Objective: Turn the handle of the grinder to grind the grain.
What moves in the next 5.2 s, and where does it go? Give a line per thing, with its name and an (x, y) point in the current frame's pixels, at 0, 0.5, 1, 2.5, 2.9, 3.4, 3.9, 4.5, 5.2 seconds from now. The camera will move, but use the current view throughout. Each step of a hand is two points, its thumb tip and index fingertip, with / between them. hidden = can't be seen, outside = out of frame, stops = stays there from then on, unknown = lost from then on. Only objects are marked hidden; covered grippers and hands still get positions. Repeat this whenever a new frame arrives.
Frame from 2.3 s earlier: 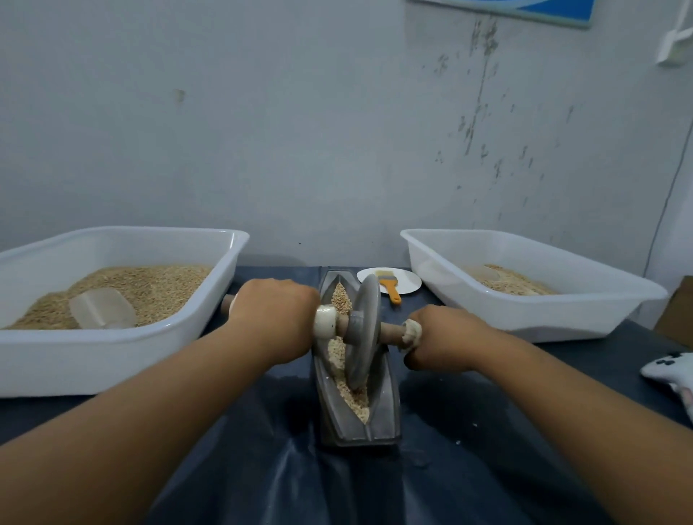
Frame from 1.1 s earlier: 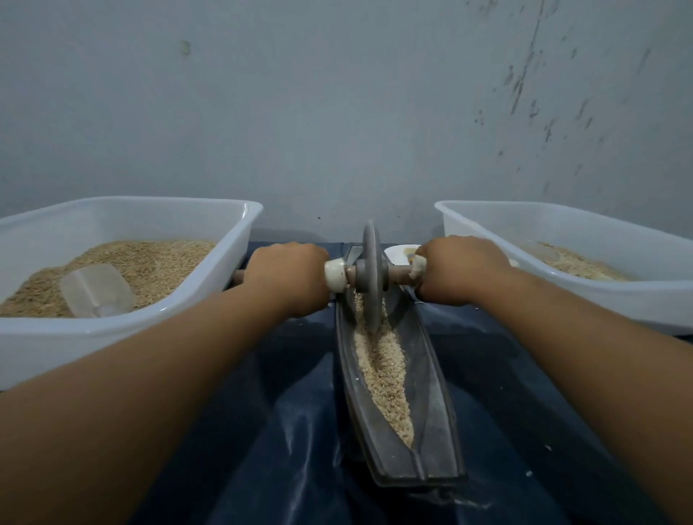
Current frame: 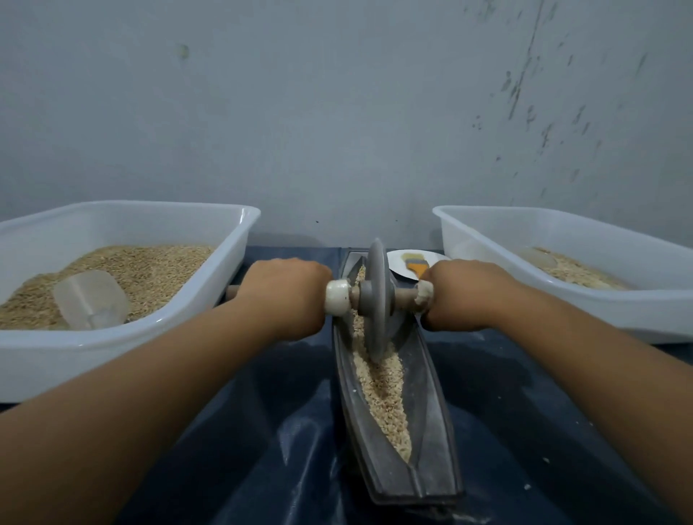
metal grinding wheel with handles: (377, 299) (385, 298) (384, 291) (387, 323) (371, 274) (374, 276) (379, 280) (385, 281) (376, 295)
left hand: (313, 307)/(320, 295) (323, 292)/(324, 282) (328, 291)/(330, 279) (317, 317)/(315, 310) (320, 276)/(316, 266) (320, 282)/(318, 271) (330, 285)/(323, 271) (330, 283)/(328, 269) (313, 298)/(312, 290)
right hand: (425, 313)/(435, 305) (422, 314)/(436, 311) (423, 307)/(433, 304) (445, 342)/(457, 333) (423, 279)/(428, 277) (416, 283)/(425, 280) (416, 300)/(426, 290) (420, 295)/(430, 290) (424, 304)/(434, 298)

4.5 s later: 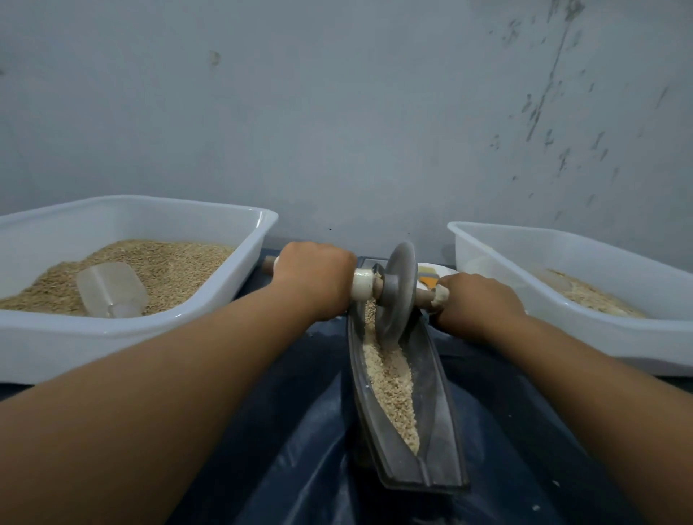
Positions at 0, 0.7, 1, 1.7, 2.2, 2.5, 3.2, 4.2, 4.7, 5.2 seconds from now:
metal grinding wheel with handles: (398, 292) (389, 305) (395, 294) (392, 297) (398, 299) (400, 299) (394, 307) (396, 284) (390, 291) (399, 307)
left hand: (344, 290)/(343, 276) (326, 304)/(326, 296) (341, 291)/(338, 277) (338, 294)/(332, 282) (336, 293)/(334, 282) (338, 292)/(337, 282) (329, 300)/(328, 293) (343, 282)/(343, 271) (337, 293)/(335, 281) (328, 297)/(330, 293)

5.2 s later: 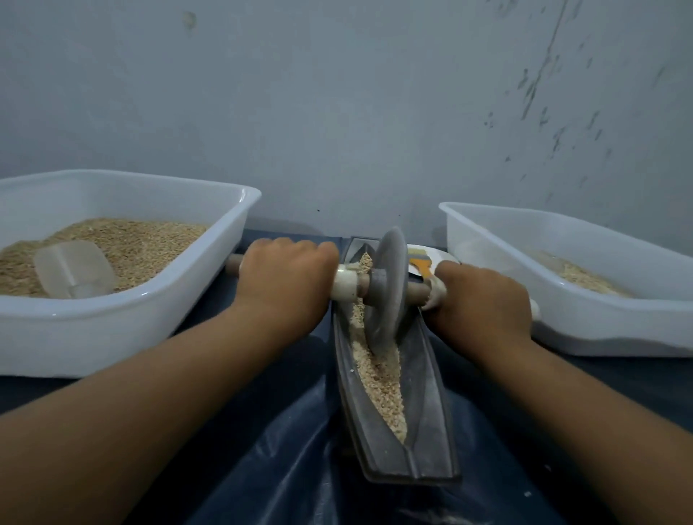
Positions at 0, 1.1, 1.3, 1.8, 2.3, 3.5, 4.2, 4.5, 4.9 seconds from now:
metal grinding wheel with handles: (389, 288) (393, 332) (393, 331) (372, 271) (377, 275) (387, 284) (386, 285) (378, 273) (372, 270)
left hand: (314, 278)/(314, 273) (300, 333)/(298, 325) (302, 323)/(304, 316) (318, 272)/(316, 260) (317, 281)/(315, 267) (323, 278)/(321, 264) (329, 279)/(324, 265) (327, 271)/(324, 259) (325, 274)/(319, 263)
right hand: (429, 295)/(445, 293) (461, 357)/(478, 344) (456, 358)/(467, 348) (413, 279)/(432, 276) (420, 290)/(431, 284) (426, 306)/(438, 301) (429, 309)/(439, 304) (422, 291)/(425, 283) (414, 287)/(428, 278)

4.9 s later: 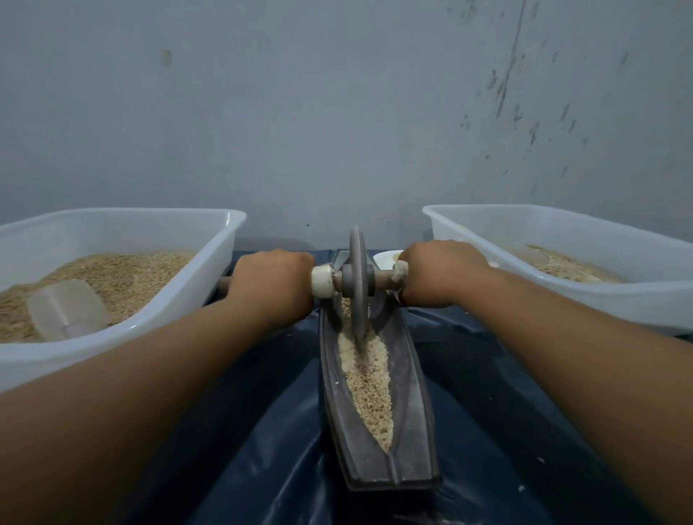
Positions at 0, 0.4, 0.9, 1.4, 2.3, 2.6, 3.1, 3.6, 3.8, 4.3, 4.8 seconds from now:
metal grinding wheel with handles: (357, 280) (364, 282) (361, 294) (364, 306) (380, 347) (366, 320) (362, 334) (366, 289) (371, 283) (368, 282) (367, 291)
left hand: (312, 289)/(305, 279) (311, 285)/(309, 274) (302, 301)/(299, 291) (302, 318)/(303, 305) (289, 345)/(290, 333) (301, 324)/(301, 312) (291, 343)/(285, 334) (310, 297)/(307, 277) (312, 291)/(311, 272) (312, 289)/(309, 272) (309, 295)/(308, 279)
right hand: (400, 293)/(412, 283) (407, 300)/(413, 292) (411, 305)/(419, 294) (412, 318)/(415, 316) (451, 374)/(456, 360) (419, 325)/(427, 319) (421, 331)/(433, 323) (405, 300)/(417, 294) (407, 300)/(415, 295) (400, 296)/(409, 291) (405, 303)/(414, 298)

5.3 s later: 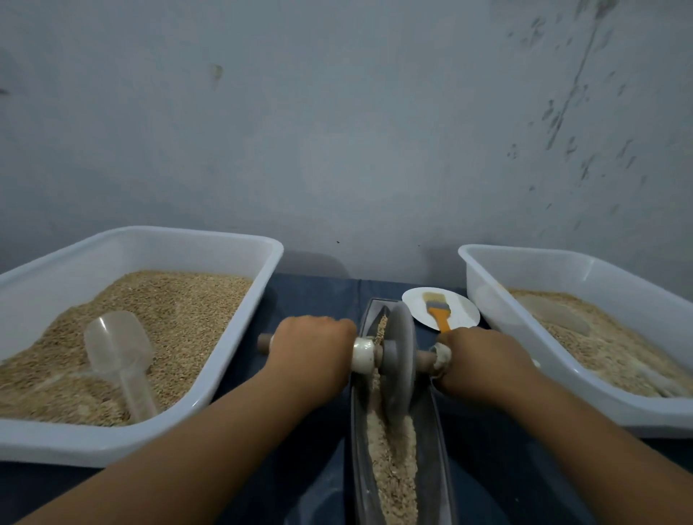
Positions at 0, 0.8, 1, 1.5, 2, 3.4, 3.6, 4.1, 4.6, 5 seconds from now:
metal grinding wheel with handles: (398, 358) (407, 387) (413, 407) (411, 436) (414, 439) (405, 386) (408, 398) (413, 462) (394, 342) (399, 349)
left hand: (342, 357)/(340, 343) (350, 378)/(349, 358) (349, 390)/(349, 374) (329, 418)/(330, 410) (336, 417)/(334, 412) (336, 371)/(338, 366) (335, 384)/(339, 378) (319, 444)/(318, 434) (338, 346)/(337, 331) (341, 348)/(340, 332)
right hand: (434, 367)/(444, 368) (445, 406)/(459, 405) (457, 431)/(472, 431) (468, 450)/(486, 449) (477, 468)/(493, 462) (448, 397)/(466, 400) (453, 414)/(471, 415) (488, 482)/(511, 478) (445, 347)/(450, 346) (448, 362)/(457, 361)

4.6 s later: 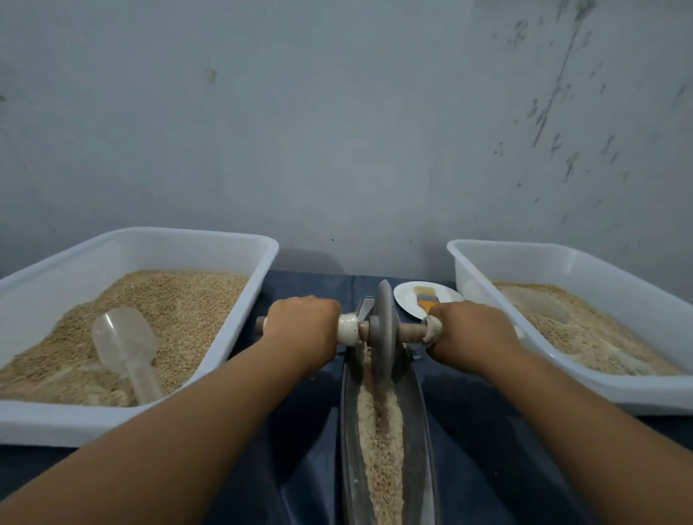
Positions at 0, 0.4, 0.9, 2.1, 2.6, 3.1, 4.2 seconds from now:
metal grinding wheel with handles: (383, 331) (388, 338) (384, 333) (383, 344) (381, 362) (385, 373) (385, 407)
left hand: (330, 337)/(329, 322) (334, 338)/(332, 323) (333, 340)/(329, 323) (329, 346)/(330, 334) (325, 361)/(328, 353) (326, 364)/(329, 355) (313, 421)/(311, 407)
right hand: (431, 336)/(436, 334) (434, 350)/(442, 349) (431, 344)/(440, 344) (431, 353)/(439, 352) (436, 370)/(446, 368) (435, 390)/(441, 380) (442, 414)/(462, 408)

